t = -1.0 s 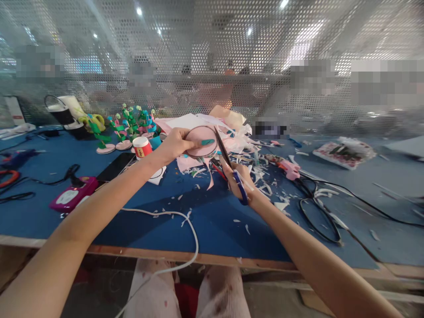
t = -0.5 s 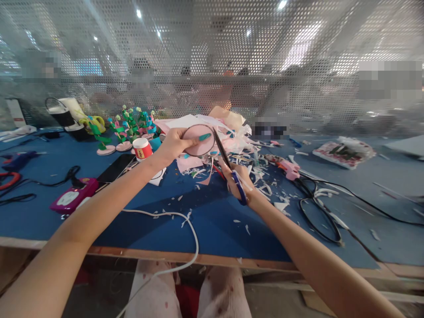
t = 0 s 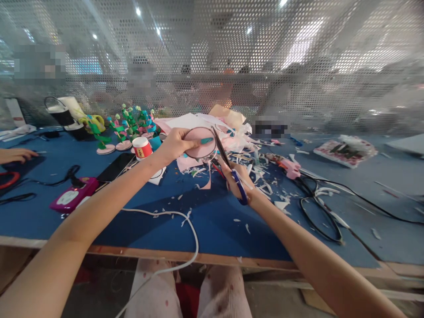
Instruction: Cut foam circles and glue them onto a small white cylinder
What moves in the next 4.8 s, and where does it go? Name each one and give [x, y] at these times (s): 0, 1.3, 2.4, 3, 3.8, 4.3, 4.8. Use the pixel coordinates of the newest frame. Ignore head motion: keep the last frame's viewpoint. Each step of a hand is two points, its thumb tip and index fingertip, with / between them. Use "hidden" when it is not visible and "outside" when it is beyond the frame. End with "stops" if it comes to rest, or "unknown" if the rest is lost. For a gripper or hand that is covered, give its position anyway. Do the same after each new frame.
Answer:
pink foam circle: [200, 142] [200, 142] [197, 142] [195, 145] [200, 141] [194, 141] [197, 151]
left hand: [211, 142]/[202, 143] [210, 141]/[202, 141] [206, 142]/[195, 146] [207, 147]/[193, 149] [204, 142]/[201, 137] [201, 147]/[192, 136] [198, 160]/[196, 155]

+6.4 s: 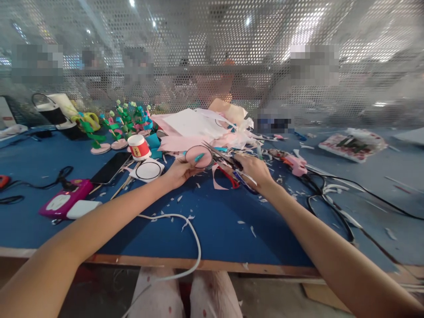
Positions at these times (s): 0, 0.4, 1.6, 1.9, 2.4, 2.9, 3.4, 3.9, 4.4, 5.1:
pink foam circle: [198, 157] [194, 165] [161, 163] stops
blue-handled scissors: [230, 164] [236, 160] [241, 160] [246, 153] [257, 161] stops
white foam square with drawn circle: [148, 170] [148, 170] [163, 161] [197, 181] [184, 167] [181, 167] [163, 148] [177, 156] [190, 147] [196, 151]
red utility knife: [228, 176] [228, 176] [228, 176] [228, 176] [220, 167] [239, 166] [255, 149] [259, 140] [232, 177] [229, 181]
left hand: [201, 161]/[200, 158] [196, 164]/[191, 163] [171, 172]/[157, 140] [198, 189]/[196, 169] [186, 178]/[180, 152] [186, 180]/[176, 156] [170, 152]/[159, 142] [189, 164]/[172, 148] [194, 151]/[181, 148] [200, 155]/[193, 152]
right hand: [224, 165]/[232, 167] [232, 165]/[243, 156] [238, 167]/[241, 160] [239, 157]/[248, 151] [220, 173]/[220, 158] [228, 155]/[233, 158] [248, 136]/[237, 143] [243, 139]/[244, 143] [215, 166]/[217, 159] [213, 167]/[213, 152]

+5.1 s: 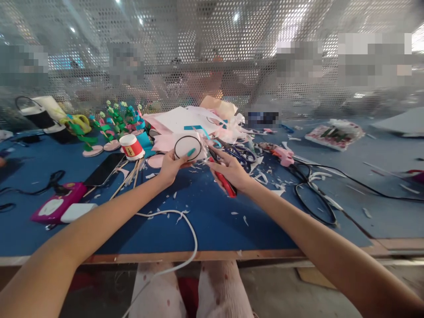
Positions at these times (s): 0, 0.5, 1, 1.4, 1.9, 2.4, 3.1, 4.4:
white foam square with drawn circle: [188, 148] [205, 170] [205, 179] [205, 179] [205, 179] [205, 179] [216, 145] [210, 135]
red utility knife: [221, 175] [250, 145] [239, 142] [242, 141] [243, 140] [221, 159] [221, 159] hidden
small white cylinder: hidden hidden hidden hidden hidden [174, 146] [172, 132] [198, 156]
pink foam sheet: [166, 143] [166, 143] [166, 143] [166, 143] [169, 127] [163, 126] hidden [173, 143]
left hand: [192, 152]/[186, 149] [201, 168]/[200, 158] [197, 168]/[195, 160] [192, 165]/[186, 144] [180, 154]/[174, 136] [168, 144]/[168, 134] [180, 145]/[164, 127] [196, 168]/[189, 147]
right hand: [205, 162]/[205, 148] [248, 129]/[249, 136] [225, 147]/[236, 146] [227, 147]/[236, 143] [229, 147]/[241, 145] [206, 173]/[215, 147] [210, 155]/[220, 149] [217, 139]/[211, 127]

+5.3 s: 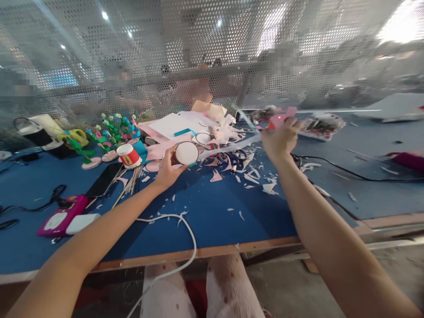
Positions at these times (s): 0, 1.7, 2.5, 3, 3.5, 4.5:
small white cylinder: [186, 154] [187, 163] [187, 162] [189, 163] [191, 163] [194, 163]
pink hot glue gun: [278, 119] [240, 132] [233, 138] [232, 137] [228, 138] [226, 138]
right hand: [264, 130]/[280, 123] [229, 138]/[238, 133] [220, 147]/[234, 145] [223, 145]/[232, 142] [222, 147]/[231, 140] [220, 147]/[228, 140]

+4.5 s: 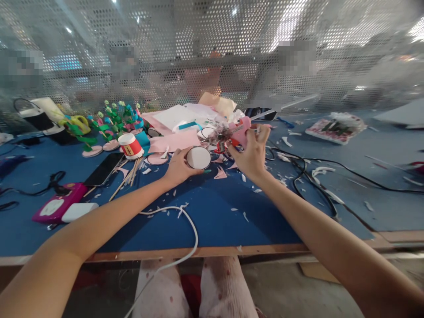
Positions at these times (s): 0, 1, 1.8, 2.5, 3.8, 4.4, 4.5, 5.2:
right hand: [227, 143]/[237, 136] [231, 140]/[239, 139] [229, 142]/[239, 137] [230, 142]/[253, 126] [229, 143]/[237, 136] [234, 139]/[241, 134] stops

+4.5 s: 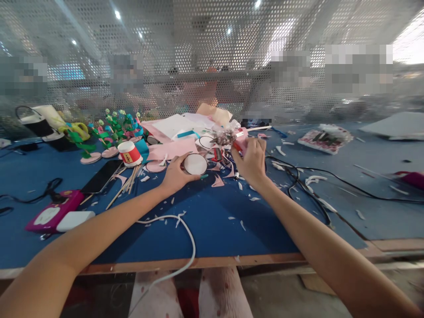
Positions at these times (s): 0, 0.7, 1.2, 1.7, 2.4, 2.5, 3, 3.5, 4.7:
small white cylinder: [195, 164] [197, 168] [197, 165] [194, 160] [194, 162] [195, 163] [204, 172] [193, 161] [197, 164]
pink hot glue gun: [238, 139] [236, 142] [237, 139] [237, 140] [240, 141] [242, 141] [242, 141] [241, 140] [229, 142]
left hand: [200, 178]/[191, 153] [202, 180]/[194, 156] [202, 177]/[194, 157] [201, 174]/[190, 150] [198, 174]/[189, 156] [201, 174]/[191, 157] [207, 185]/[200, 162] [201, 172]/[188, 151] [203, 178]/[193, 150]
right hand: [231, 148]/[237, 143] [229, 150]/[237, 145] [231, 149]/[237, 141] [230, 150]/[237, 142] [228, 150]/[240, 143] [228, 150]/[241, 144] [229, 150]/[243, 145] [229, 150]/[240, 141] [225, 153]/[228, 141]

